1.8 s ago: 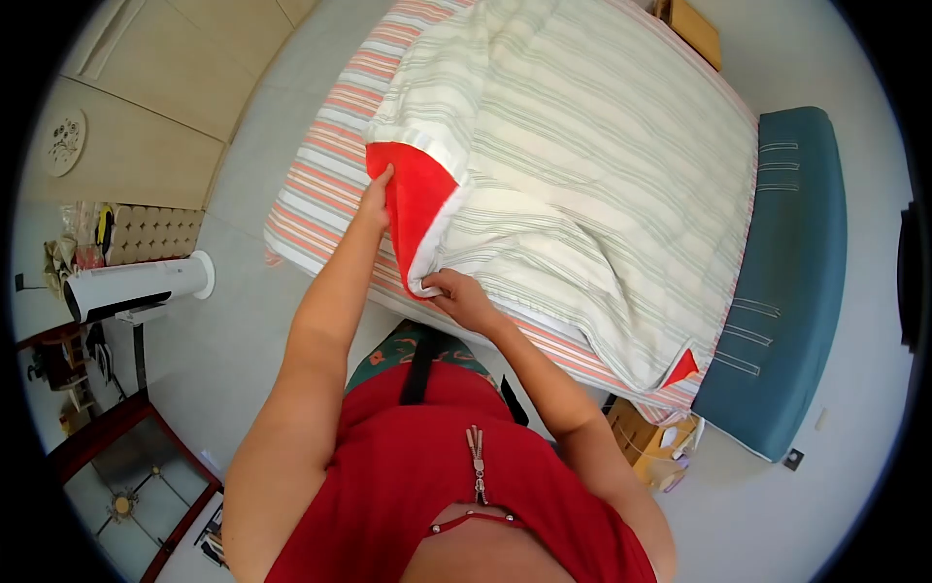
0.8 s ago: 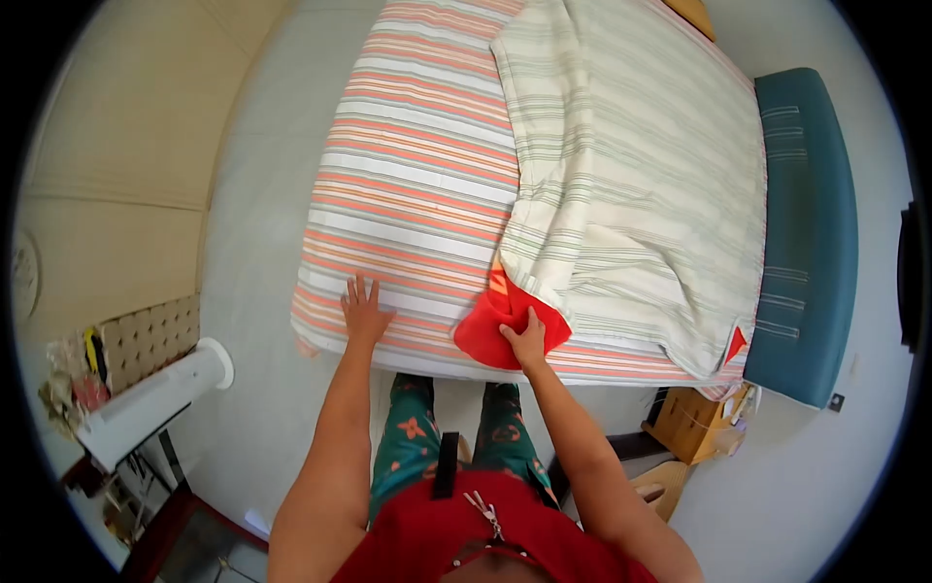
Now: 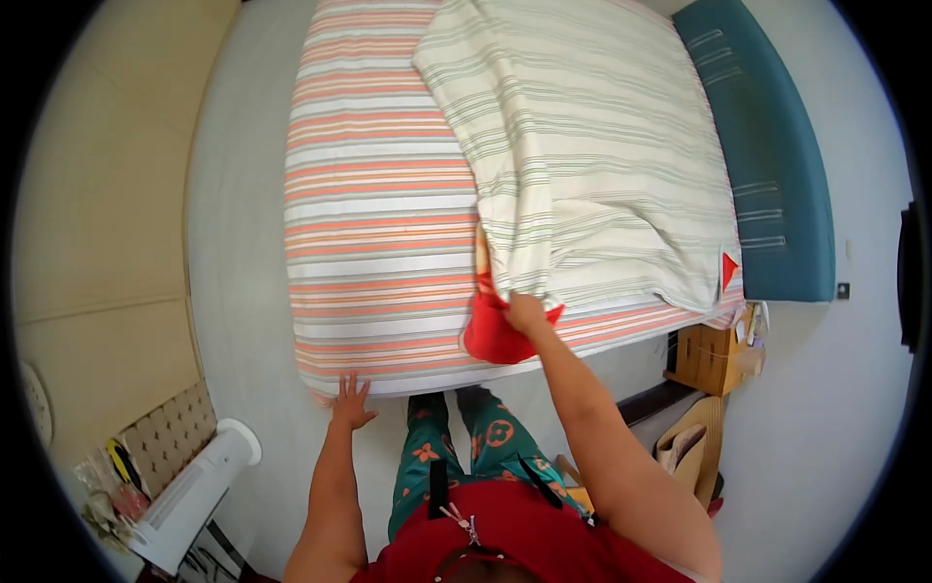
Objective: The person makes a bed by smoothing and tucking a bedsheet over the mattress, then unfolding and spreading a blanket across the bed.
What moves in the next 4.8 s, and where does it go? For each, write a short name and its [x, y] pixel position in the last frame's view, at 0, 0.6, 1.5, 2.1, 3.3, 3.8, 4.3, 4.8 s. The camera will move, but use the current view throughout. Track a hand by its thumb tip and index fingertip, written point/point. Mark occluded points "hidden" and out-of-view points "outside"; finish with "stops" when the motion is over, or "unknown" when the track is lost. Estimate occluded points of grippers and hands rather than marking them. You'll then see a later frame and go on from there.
white green-striped blanket with red floral underside: [590, 153] [630, 179] [458, 169] [540, 137] [540, 137] [512, 127] [508, 96] [476, 69]
left hand: [377, 415]/[367, 384] [407, 403]/[399, 385] [198, 481]/[198, 474] [156, 397]/[159, 390] [228, 28]/[233, 31] outside/[331, 5] outside outside
right hand: [507, 309]/[514, 300] [419, 352]/[427, 316] [313, 365]/[323, 336] [250, 303]/[257, 292] [343, 82]/[367, 79] [377, 56]/[383, 60] outside [336, 31]/[337, 35]

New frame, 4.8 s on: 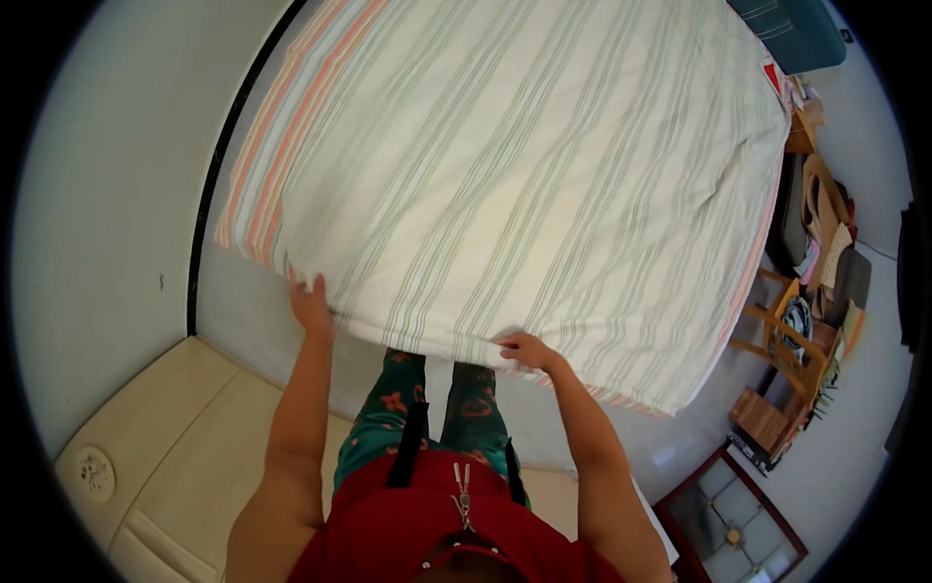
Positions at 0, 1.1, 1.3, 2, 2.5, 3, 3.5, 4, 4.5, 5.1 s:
white green-striped blanket with red floral underside: [546, 160] [621, 176] [514, 154] [510, 162] [528, 186] [546, 165] [570, 145] [619, 131] [621, 172] [560, 157]
left hand: [317, 275]/[304, 275] [389, 225]/[388, 240] [266, 264]/[258, 263] [225, 234]/[228, 238] [253, 224]/[261, 233] [312, 257]/[314, 256] [312, 277]/[298, 280] [417, 333]/[410, 292] [267, 209]/[249, 176] [486, 361]/[503, 329]
right hand: [504, 355]/[496, 347] [463, 345]/[461, 334] [468, 348]/[469, 339] [458, 347]/[458, 338] [501, 339]/[499, 339] [579, 354]/[582, 362] [594, 382]/[610, 377] [548, 402]/[549, 372] [589, 403]/[597, 390] [568, 438]/[573, 424]

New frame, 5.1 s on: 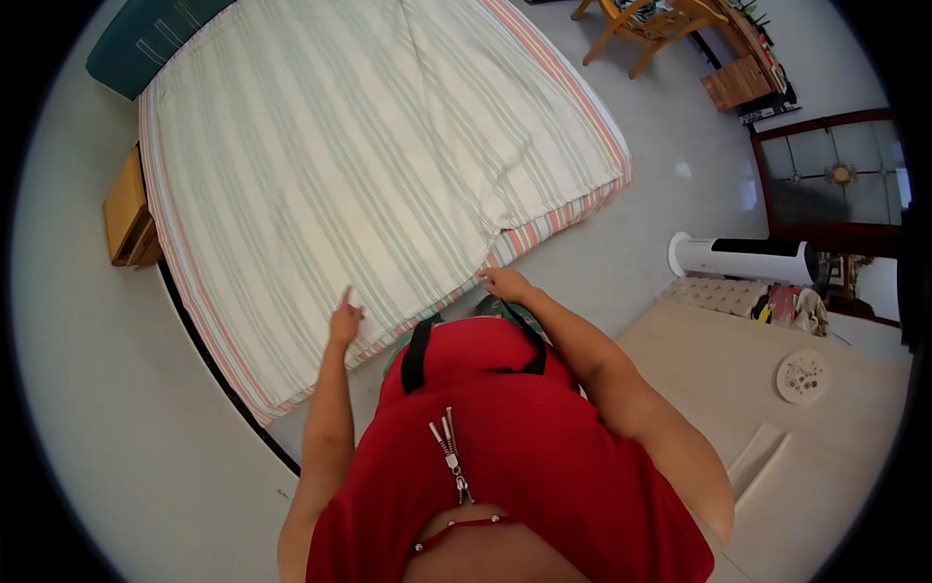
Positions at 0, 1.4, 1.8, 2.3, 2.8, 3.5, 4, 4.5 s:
white green-striped blanket with red floral underside: [357, 160] [357, 160] [357, 160] [530, 77] [459, 96] [378, 133] [378, 133] [424, 44]
left hand: [360, 309]/[347, 285] [568, 170]/[556, 169] [599, 169]/[587, 170] [635, 170]/[625, 174] [607, 168]/[598, 183] [623, 174]/[620, 178] [588, 64]/[581, 69] [552, 58]/[545, 64]
right hand: [487, 287]/[481, 275] [668, 232]/[663, 223] [689, 213]/[684, 208] [712, 120]/[705, 101] [690, 113]/[679, 105] [658, 76]/[651, 76] [618, 19]/[611, 19] outside

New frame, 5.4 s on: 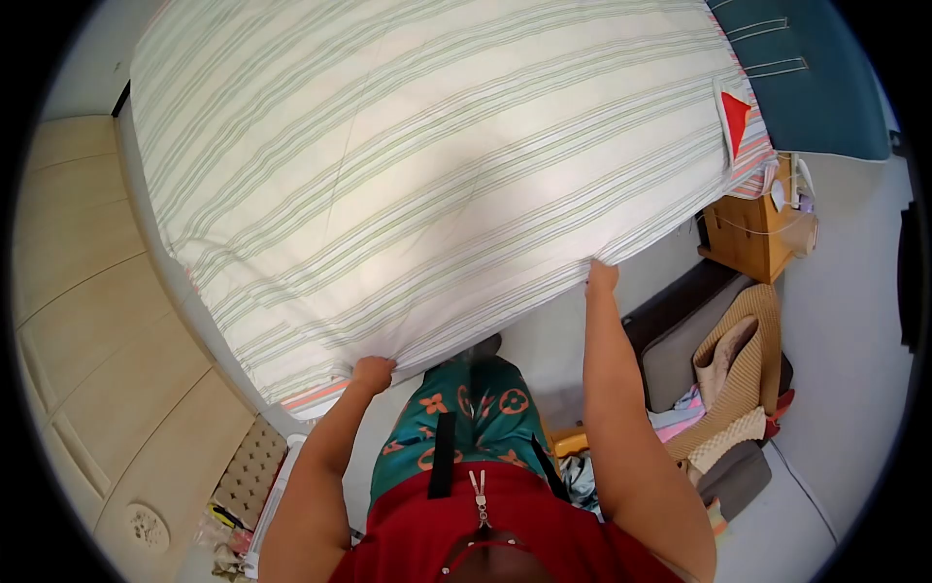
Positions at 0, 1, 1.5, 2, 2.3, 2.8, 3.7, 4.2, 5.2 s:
white green-striped blanket with red floral underside: [422, 153] [531, 80] [600, 49] [595, 32] [639, 36] [614, 19] [600, 68] [588, 76] [423, 153]
left hand: [387, 372]/[389, 370] [462, 326]/[456, 323] [616, 280]/[609, 275] [562, 265]/[554, 264] [654, 231]/[645, 231] [675, 197]/[664, 195] [699, 165]/[695, 160] [691, 172]/[687, 168] [419, 344]/[414, 352]
right hand: [591, 257]/[603, 250] [657, 237]/[661, 220] [730, 201]/[730, 187] [713, 137]/[704, 124] [753, 163]/[750, 167] [739, 97]/[743, 83] [732, 29]/[722, 13] [743, 98]/[744, 83] [612, 235]/[606, 213]

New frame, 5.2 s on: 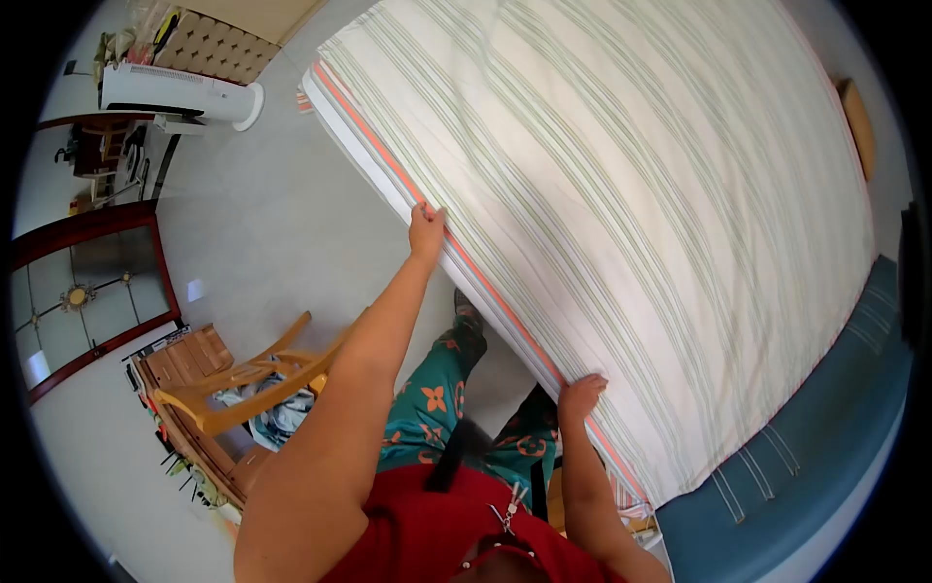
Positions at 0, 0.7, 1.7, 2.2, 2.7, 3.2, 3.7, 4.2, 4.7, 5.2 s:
white green-striped blanket with red floral underside: [641, 197] [594, 131] [518, 44] [676, 157] stops
left hand: [443, 211]/[426, 205] [386, 149]/[392, 155] [306, 86]/[315, 92] [215, 141]/[222, 145] [185, 119]/[190, 121] [215, 11]/[222, 9] outside outside unknown
right hand: [579, 383]/[599, 373] [558, 388]/[576, 389] [362, 255]/[384, 255] [318, 86]/[342, 69] [264, 50]/[280, 55] outside outside outside outside unknown

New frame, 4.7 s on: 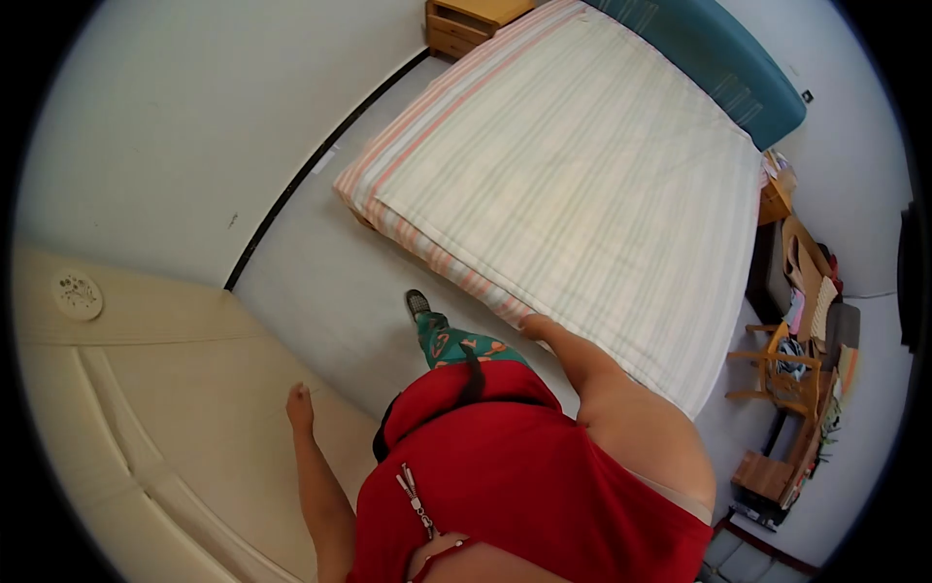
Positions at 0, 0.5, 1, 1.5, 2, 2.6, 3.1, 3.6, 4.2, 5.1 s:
white green-striped blanket with red floral underside: [597, 189] [597, 189] [597, 189] [597, 189] [597, 189] [597, 189] [597, 189] [607, 58] [607, 49] [593, 57]
left hand: [304, 388]/[301, 384] [291, 343]/[290, 339] [221, 219]/[220, 221] [269, 102]/[271, 102] [330, 44]/[332, 45] outside outside outside/[547, 1] [592, 10]/[590, 18] [574, 4]/[571, 5]
right hand: [517, 334]/[522, 331] [339, 179]/[341, 176] [346, 168]/[353, 167] [380, 104]/[386, 107] [426, 60]/[431, 64] [454, 56]/[458, 63] [522, 8]/[526, 12] [523, 38]/[535, 44] [536, 43]/[540, 44] [527, 34]/[528, 37]

